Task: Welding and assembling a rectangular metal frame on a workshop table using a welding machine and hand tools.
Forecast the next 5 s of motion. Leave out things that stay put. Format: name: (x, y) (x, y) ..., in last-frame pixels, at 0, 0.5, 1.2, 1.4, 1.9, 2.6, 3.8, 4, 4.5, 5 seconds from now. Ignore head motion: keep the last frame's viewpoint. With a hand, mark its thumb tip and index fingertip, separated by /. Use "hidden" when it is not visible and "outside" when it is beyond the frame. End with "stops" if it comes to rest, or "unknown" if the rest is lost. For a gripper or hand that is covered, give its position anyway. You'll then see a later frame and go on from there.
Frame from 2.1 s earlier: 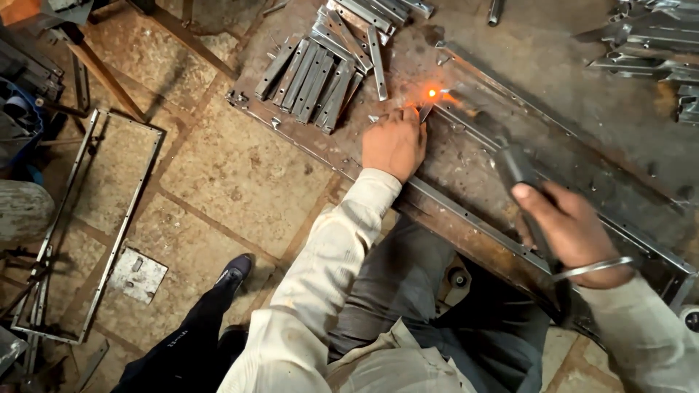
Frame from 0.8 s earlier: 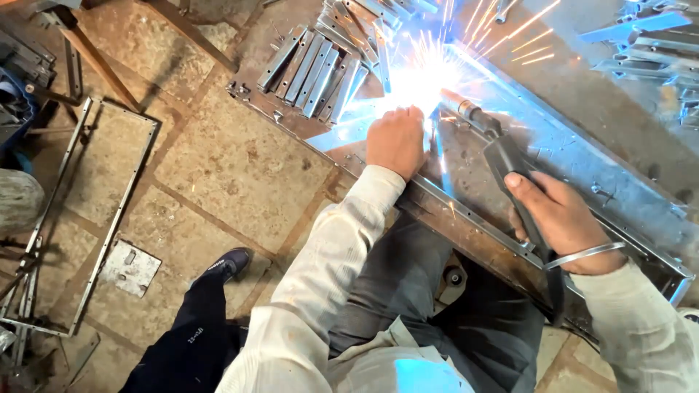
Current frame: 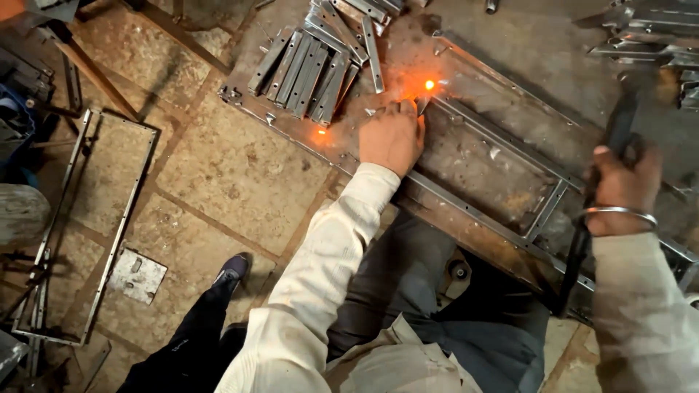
black MIG welding torch with copper nozzle: (619, 126) (577, 146) (577, 146) (577, 146) (577, 146) (577, 146) (587, 217) (589, 228) (477, 270) (499, 255)
left hand: (421, 119)/(406, 116) (425, 119)/(409, 116) (374, 140)/(363, 130) (386, 190)/(398, 150) (390, 190)/(395, 154) (386, 191)/(396, 150) (386, 194)/(391, 162) (390, 196)/(393, 164) (386, 198)/(396, 168) (385, 197)/(394, 162)
right hand: (597, 150)/(618, 140) (469, 196)/(493, 171) (420, 191)/(427, 169) (415, 186)/(420, 164) stops

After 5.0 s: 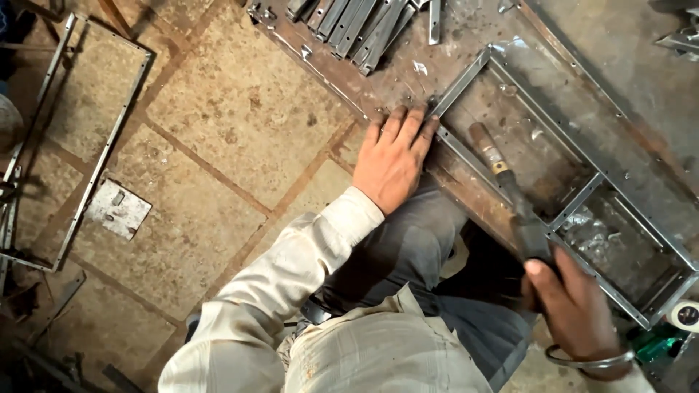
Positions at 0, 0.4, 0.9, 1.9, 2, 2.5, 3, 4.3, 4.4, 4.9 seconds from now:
black MIG welding torch with copper nozzle: (530, 231) (554, 222) (526, 212) (514, 213) (517, 212) (539, 215) (541, 214) (561, 240) (566, 238) (578, 242)
left hand: (416, 152)/(433, 115) (419, 154)/(430, 114) (495, 256)/(497, 203) (506, 275)/(514, 224) (506, 278)/(517, 226) (514, 292)/(533, 235) (512, 289)/(532, 231) (466, 97)/(432, 101) (465, 93)/(435, 90) (461, 86)/(448, 69)
right hand: (534, 263)/(531, 255) (573, 263)/(571, 276) (538, 236)/(536, 249) (539, 250)/(534, 257) (545, 253)/(535, 250) (580, 265)/(566, 268) (567, 261)/(558, 263) (567, 273)/(566, 281) (569, 272)/(569, 283) (580, 272)/(574, 269)

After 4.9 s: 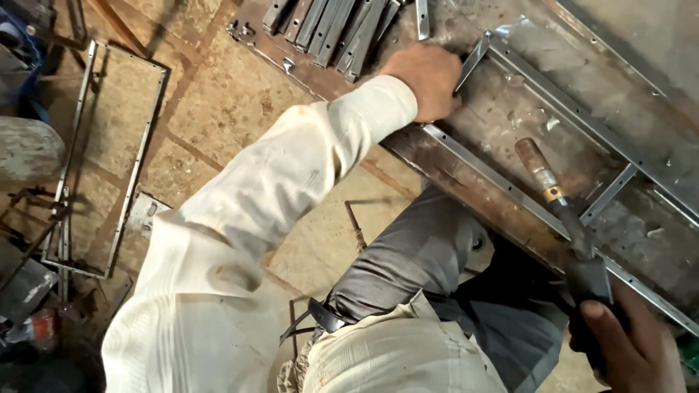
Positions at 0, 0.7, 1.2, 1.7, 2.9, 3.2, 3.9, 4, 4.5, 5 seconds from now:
black MIG welding torch with copper nozzle: (585, 271) (546, 227) (536, 231) (539, 231) (546, 187) (544, 184) (599, 309) (609, 352) outside outside
left hand: (456, 102)/(441, 83) (490, 275)/(483, 223) (520, 322)/(527, 252) (520, 323)/(527, 252) (545, 302)/(533, 215) (541, 300)/(535, 210) (563, 367)/(591, 313) (565, 374)/(589, 327) outside/(618, 382) outside
right hand: (590, 297)/(585, 288) (562, 261)/(566, 271) (558, 262)/(547, 258) (554, 262)/(546, 266) (559, 210)/(539, 227) (556, 207)/(535, 225) (606, 340)/(588, 341) (612, 375)/(583, 367) outside outside

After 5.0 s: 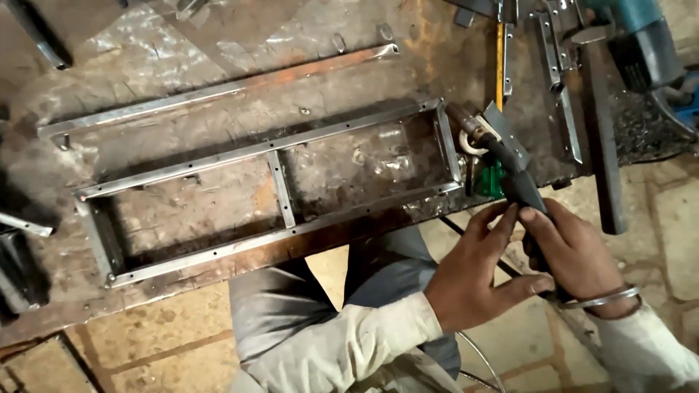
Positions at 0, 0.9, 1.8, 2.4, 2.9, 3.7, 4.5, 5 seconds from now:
black MIG welding torch with copper nozzle: (521, 191) (517, 183) (538, 251) (530, 252) (528, 248) (421, 262) (394, 265) (391, 267)
left hand: (549, 291)/(513, 205) (542, 285)/(504, 200) (538, 352)/(530, 266) (536, 354)/(521, 271) (532, 354)/(517, 263) (390, 311)/(404, 315) (353, 323)/(386, 317) (357, 318)/(388, 301)
right hand: (529, 212)/(529, 225) (529, 206)/(530, 213) (549, 266)/(542, 279) (538, 272)/(538, 284) (537, 267)/(537, 267) (458, 275)/(464, 268) (446, 278)/(451, 268) (432, 284)/(440, 275)

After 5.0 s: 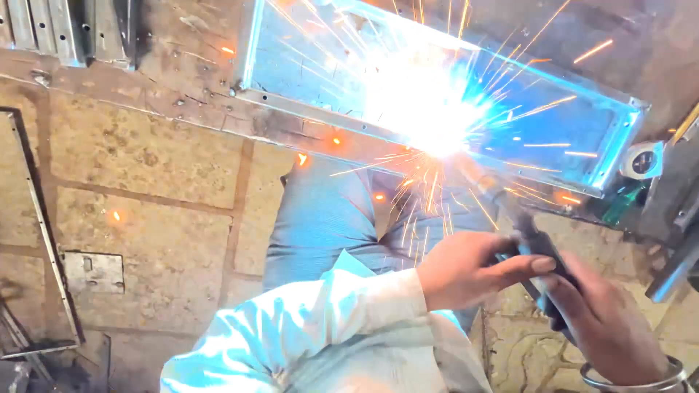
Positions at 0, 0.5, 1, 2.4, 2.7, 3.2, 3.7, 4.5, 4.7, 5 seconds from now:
black MIG welding torch with copper nozzle: (533, 242) (535, 242) (536, 244) (539, 244) (551, 235) (567, 180) (585, 149) (584, 143) stops
left hand: (542, 268)/(525, 269) (545, 266)/(515, 284) (544, 271)/(514, 271) (546, 269)/(524, 268) (554, 260)/(528, 268) (557, 261)/(541, 169) (578, 251)/(555, 147) (580, 245)/(553, 135) (576, 242)/(553, 133) (573, 242)/(552, 133)
right hand: (549, 277)/(541, 273) (556, 270)/(550, 272) (551, 276)/(544, 268) (555, 275)/(549, 268) (558, 265)/(556, 269) (573, 204)/(551, 213) (610, 184)/(583, 198) (604, 174)/(583, 191) (605, 175)/(588, 201) (598, 172)/(578, 196)

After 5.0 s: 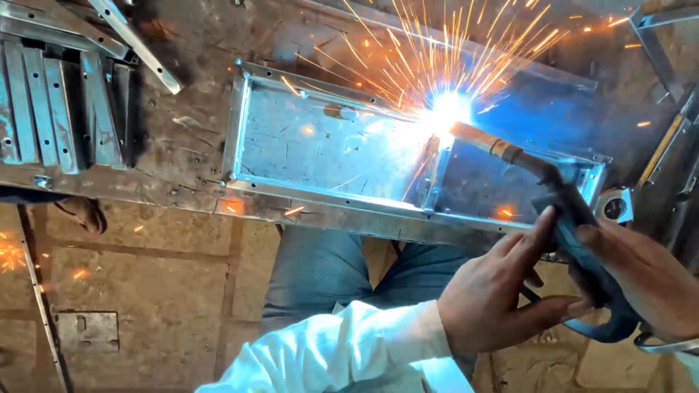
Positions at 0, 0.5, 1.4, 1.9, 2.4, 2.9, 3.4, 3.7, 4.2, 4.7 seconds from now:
black MIG welding torch with copper nozzle: (567, 207) (566, 210) (569, 215) (568, 217) (569, 221) (573, 225) (599, 352) (572, 345) (561, 304) (635, 340)
left hand: (572, 314)/(540, 209) (573, 312)/(544, 208) (574, 321)/(548, 213) (577, 325)/(542, 218) (579, 327)/(546, 219) (581, 333)/(556, 226) (484, 296)/(472, 263) (485, 303)/(481, 272) (456, 304)/(443, 266) (264, 87)/(212, 76)
right hand: (585, 229)/(569, 247) (591, 234)/(571, 246) (592, 236)/(574, 250) (589, 239)/(565, 251) (592, 244)/(575, 261) (586, 246)/(565, 254) (597, 362)/(583, 354) (573, 347)/(549, 344) (551, 305)/(541, 309) (590, 263)/(598, 265)

